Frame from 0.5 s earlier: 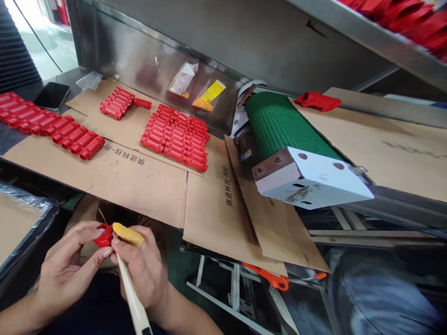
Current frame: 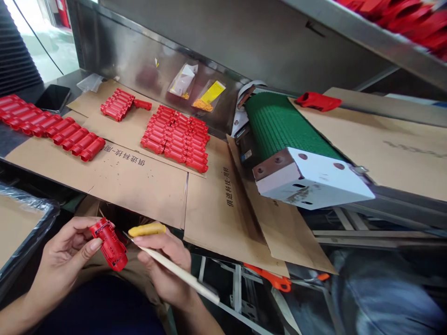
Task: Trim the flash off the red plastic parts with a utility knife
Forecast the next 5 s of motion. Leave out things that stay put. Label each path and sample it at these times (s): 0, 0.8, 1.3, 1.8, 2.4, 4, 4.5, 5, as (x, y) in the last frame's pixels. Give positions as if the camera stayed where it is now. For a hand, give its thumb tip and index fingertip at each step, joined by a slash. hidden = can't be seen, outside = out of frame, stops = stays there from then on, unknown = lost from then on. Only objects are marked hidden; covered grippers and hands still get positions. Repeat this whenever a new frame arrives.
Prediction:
cream-handled utility knife: (173, 269) (189, 242) (202, 232) (184, 238) (166, 244) (158, 294) (152, 296) (147, 307)
red plastic tube part: (110, 245) (104, 221) (102, 181) (101, 153) stops
red plastic tube part: (111, 112) (111, 112) (111, 112) (120, 118) (119, 226) (105, 230) (108, 233) (108, 243)
left hand: (99, 239)/(100, 223) (104, 203)/(107, 191) (121, 133)/(114, 130) (123, 128)/(122, 126) (108, 220)/(105, 227) (103, 223)/(106, 209) (107, 222)/(109, 210) (113, 229)/(125, 222)
right hand: (139, 261)/(136, 247) (171, 229)/(167, 221) (178, 216)/(169, 213) unknown

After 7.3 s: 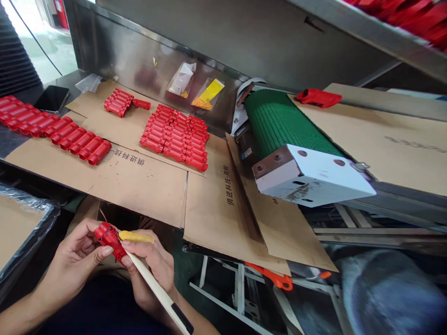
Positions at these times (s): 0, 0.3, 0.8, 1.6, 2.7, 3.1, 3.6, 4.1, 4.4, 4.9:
cream-handled utility knife: (157, 289) (193, 253) (171, 253) (161, 292) (162, 291) (157, 293) (152, 292) (176, 271) (180, 253) (176, 231)
red plastic tube part: (112, 242) (104, 249) (103, 249) (97, 237) (99, 236) (96, 240) (102, 231) (106, 232) (103, 230) (98, 217)
left hand: (115, 242)/(109, 239) (108, 232)/(112, 219) (95, 280)/(113, 234) (110, 235)/(106, 225) (110, 237)/(100, 223) (111, 242)/(99, 228) (103, 230)/(104, 214) (100, 221)/(108, 202) (95, 211)/(110, 193) (93, 200)/(111, 187)
right hand: (127, 258)/(123, 246) (158, 244)/(150, 239) (129, 240)/(129, 248) (130, 255)/(125, 243) (134, 254)/(131, 241) (132, 254)/(127, 243) (140, 249)/(134, 236) (146, 239)/(144, 231) (154, 227)/(152, 220) (150, 212)/(147, 205)

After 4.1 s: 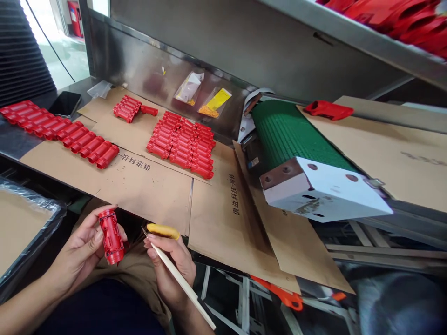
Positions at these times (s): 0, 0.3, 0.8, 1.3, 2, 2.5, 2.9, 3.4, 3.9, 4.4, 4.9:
cream-handled utility knife: (180, 281) (184, 263) (181, 240) (148, 249) (161, 263) (162, 265) (165, 259) (168, 242) (176, 259) (162, 270) (186, 266)
red plastic tube part: (111, 236) (108, 235) (104, 221) (108, 210) (103, 215) (102, 215) (103, 215) (106, 221) stops
left hand: (106, 225)/(114, 206) (101, 214)/(115, 197) (100, 204)/(117, 191) (101, 217)/(120, 210) (109, 217)/(106, 208) (103, 218)/(104, 208) (107, 216)/(103, 204) (108, 225)/(100, 194) (106, 222)/(96, 193) (105, 223)/(98, 197) (104, 217)/(103, 200)
right hand: (150, 246)/(149, 238) (158, 234)/(157, 227) (155, 219)/(153, 212) (126, 224)/(122, 211) (130, 236)/(127, 222) (131, 238)/(126, 225) (130, 237)/(128, 226) (132, 230)/(130, 226) (141, 278)/(136, 273) (129, 243)/(126, 233) (153, 231)/(149, 222)

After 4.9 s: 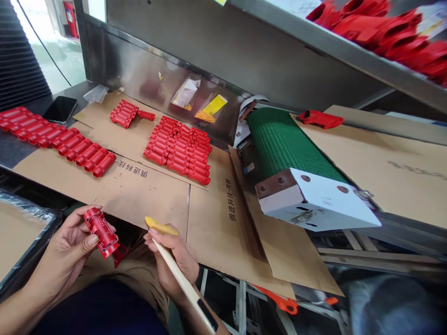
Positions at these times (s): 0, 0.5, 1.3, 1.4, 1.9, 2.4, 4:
cream-handled utility knife: (183, 283) (154, 284) (156, 290) (156, 289) (161, 278) (185, 245) (183, 218)
red plastic tube part: (101, 233) (109, 241) (108, 240) (108, 240) (113, 243) (119, 214) (118, 164)
left hand: (100, 231)/(98, 211) (106, 240)/(104, 217) (108, 241)/(102, 219) (108, 240)/(102, 218) (110, 242)/(106, 218) (121, 215)/(120, 198) (65, 64)/(54, 70)
right hand: (150, 244)/(145, 237) (120, 253)/(117, 240) (123, 258)/(119, 245) (122, 256)/(119, 244) (125, 254)/(122, 242) (156, 224)/(152, 217) (170, 203)/(164, 201)

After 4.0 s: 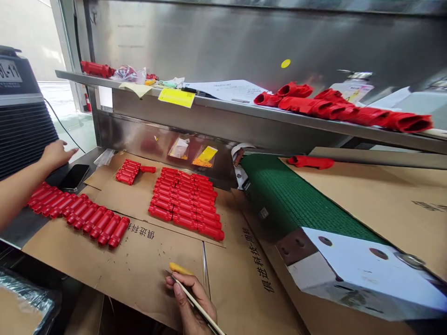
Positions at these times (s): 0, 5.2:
right hand: (178, 282)/(172, 277) (364, 109)/(372, 108)

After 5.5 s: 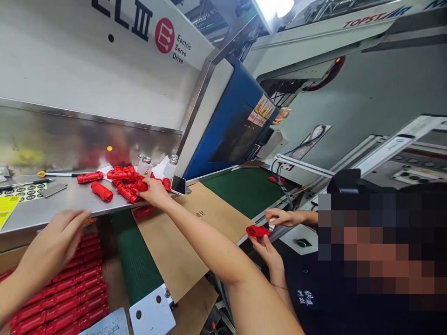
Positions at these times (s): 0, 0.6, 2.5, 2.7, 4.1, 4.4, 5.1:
red plastic tube parts bunch: (102, 192) (103, 212) hidden hidden hidden hidden outside
red plastic tube part: (142, 185) (151, 182) outside outside outside outside outside
white paper sheet: (108, 325) hidden outside outside hidden hidden outside
right hand: (137, 193)/(141, 190) (141, 189)/(144, 188) outside outside outside outside outside

